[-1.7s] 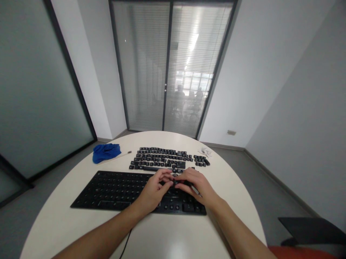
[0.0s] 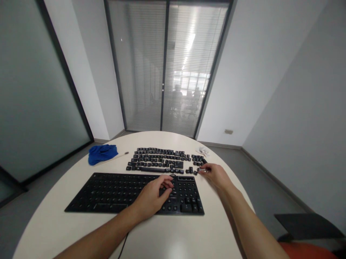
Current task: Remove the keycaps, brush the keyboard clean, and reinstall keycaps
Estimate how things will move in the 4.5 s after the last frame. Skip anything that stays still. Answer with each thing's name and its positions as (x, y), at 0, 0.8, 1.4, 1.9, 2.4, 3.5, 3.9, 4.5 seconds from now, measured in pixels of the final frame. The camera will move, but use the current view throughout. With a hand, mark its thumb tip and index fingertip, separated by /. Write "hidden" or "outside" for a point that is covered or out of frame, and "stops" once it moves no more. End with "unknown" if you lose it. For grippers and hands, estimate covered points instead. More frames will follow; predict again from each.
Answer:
wire keycap puller: (207, 170) (206, 169) (207, 171) (212, 161) (191, 181) (190, 182) (188, 180) (182, 178)
small black keycap: hidden hidden hidden hidden hidden (185, 198) (177, 190) (167, 180)
left hand: (170, 188)/(173, 181) (170, 189)/(174, 181) (170, 189)/(174, 181) (176, 214)/(183, 192) (171, 208)/(176, 196) (172, 208)/(178, 199) (172, 199)/(176, 186) (167, 182)/(169, 178)
right hand: (199, 171)/(200, 170) (198, 169)/(197, 167) (199, 172)/(199, 173) (206, 157)/(208, 165) (188, 167)/(186, 183) (181, 171)/(184, 185) (182, 169)/(183, 179) (179, 179)/(179, 176)

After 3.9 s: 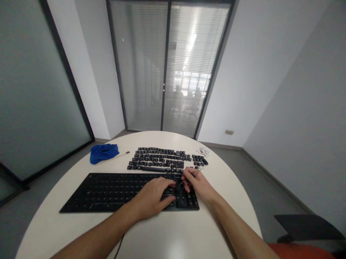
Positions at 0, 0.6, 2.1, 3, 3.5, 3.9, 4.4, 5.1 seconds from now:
wire keycap puller: (188, 180) (183, 178) (182, 179) (186, 185) (186, 184) (187, 185) (189, 183) (210, 168)
small black keycap: (177, 189) (168, 180) (170, 181) (172, 184) (173, 184) (175, 186) (177, 183) (203, 170)
left hand: (172, 199)/(176, 186) (168, 181)/(170, 178) (171, 183)/(174, 179) (173, 188)/(170, 177) (172, 185)/(171, 178) (172, 185)/(171, 177) (171, 185)/(173, 178) (174, 202)/(180, 193)
right hand: (183, 169)/(183, 179) (179, 178)/(180, 176) (178, 181)/(180, 179) (176, 184)/(170, 181) (173, 188)/(173, 181) (173, 190)/(174, 184) (175, 187)/(176, 180) (204, 171)/(204, 168)

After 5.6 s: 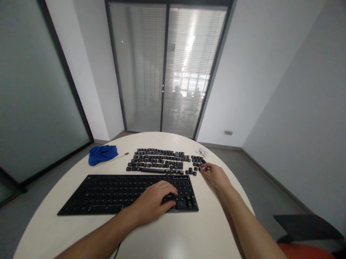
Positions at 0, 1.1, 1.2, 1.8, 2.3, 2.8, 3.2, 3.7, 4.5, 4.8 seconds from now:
wire keycap puller: (207, 169) (191, 187) (191, 187) (193, 184) (190, 186) (191, 184) (193, 179) (183, 178) (181, 180) (180, 180)
small black keycap: hidden hidden hidden hidden (187, 199) (188, 197) (184, 192) (170, 184) (169, 182) (167, 182)
left hand: (174, 203)/(179, 197) (171, 208)/(178, 201) (172, 208)/(178, 201) (171, 208)/(178, 201) (171, 207)/(178, 201) (171, 207)/(179, 201) (173, 207)/(178, 196) (170, 186)/(173, 182) stops
right hand: (202, 171)/(200, 168) (192, 170)/(188, 185) (191, 171)/(187, 186) (193, 168)/(190, 184) (184, 171)/(186, 187) (187, 167)/(187, 183) (192, 163)/(189, 178) (180, 174)/(181, 176) (178, 183)/(177, 180) (176, 184)/(175, 181)

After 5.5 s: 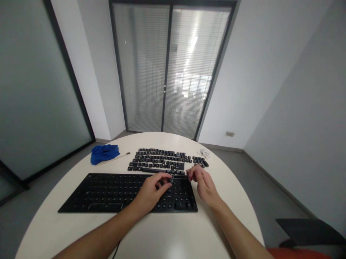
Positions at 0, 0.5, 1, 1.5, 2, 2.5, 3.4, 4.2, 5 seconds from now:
wire keycap puller: (192, 177) (189, 185) (213, 171) (213, 172) (202, 179) (192, 189) (192, 190) (196, 193) (188, 189)
small black keycap: (170, 180) (174, 184) (206, 169) (205, 170) hidden hidden (205, 170) stops
left hand: (169, 183)/(172, 179) (172, 187)/(173, 175) (175, 207)/(180, 194) (176, 207)/(180, 198) (173, 210)/(180, 198) (173, 210)/(179, 197) (176, 210)/(180, 199) stops
right hand: (195, 168)/(189, 178) (177, 186)/(173, 181) (208, 169)/(207, 168) (207, 171)/(206, 168) (217, 169)/(196, 173) (192, 171)/(189, 183) (182, 202)/(182, 198) (186, 207)/(183, 203) (181, 203)/(181, 199)

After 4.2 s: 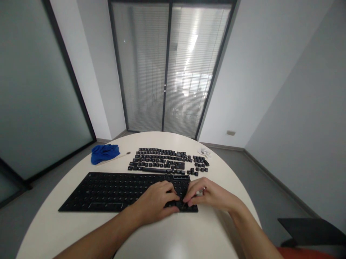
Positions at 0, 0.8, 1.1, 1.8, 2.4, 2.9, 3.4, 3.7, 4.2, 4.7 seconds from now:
wire keycap puller: (197, 193) (189, 189) (194, 194) (185, 188) (187, 181) (194, 172) (189, 183) (194, 180) (216, 170) (213, 172)
wide black keycap: (182, 206) (182, 206) (182, 206) (182, 206) (183, 205) (184, 188) (177, 187) (180, 183) (204, 171) (202, 174)
left hand: (177, 210)/(180, 202) (178, 211)/(179, 201) (177, 211)/(178, 201) (179, 210)/(178, 202) (179, 211)/(178, 203) (173, 195)/(177, 194) (173, 190)/(175, 187) (173, 194)/(175, 185) (173, 196)/(177, 187) (173, 198)/(177, 190)
right hand: (187, 207)/(183, 203) (182, 202)/(181, 198) (184, 206)/(185, 203) (178, 195)/(177, 195) (181, 186)/(182, 192) (190, 168)/(188, 175) (178, 188)/(178, 186) (184, 186)/(182, 181) (205, 174)/(205, 171) (204, 177)/(204, 172)

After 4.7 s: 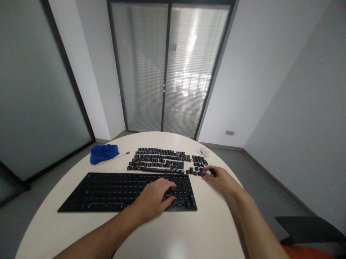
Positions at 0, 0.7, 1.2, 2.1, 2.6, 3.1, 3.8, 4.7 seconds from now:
wire keycap puller: (212, 171) (190, 186) (189, 185) (189, 186) (189, 184) (182, 180) (179, 184) (188, 170)
small black keycap: (188, 204) (188, 204) (188, 204) (188, 204) (183, 201) (170, 186) (168, 185) (164, 176)
left hand: (172, 197)/(176, 189) (174, 202)/(179, 197) (174, 202)/(178, 197) (174, 202)/(179, 199) (175, 203)/(179, 198) (171, 189)/(174, 185) (170, 186)/(174, 185) (167, 179)/(168, 173)
right hand: (203, 176)/(203, 171) (183, 181)/(188, 185) (181, 182)/(188, 185) (182, 194)/(184, 195) (183, 181)/(185, 186) (185, 177)/(182, 176) (182, 183)/(179, 180) (192, 165)/(196, 164)

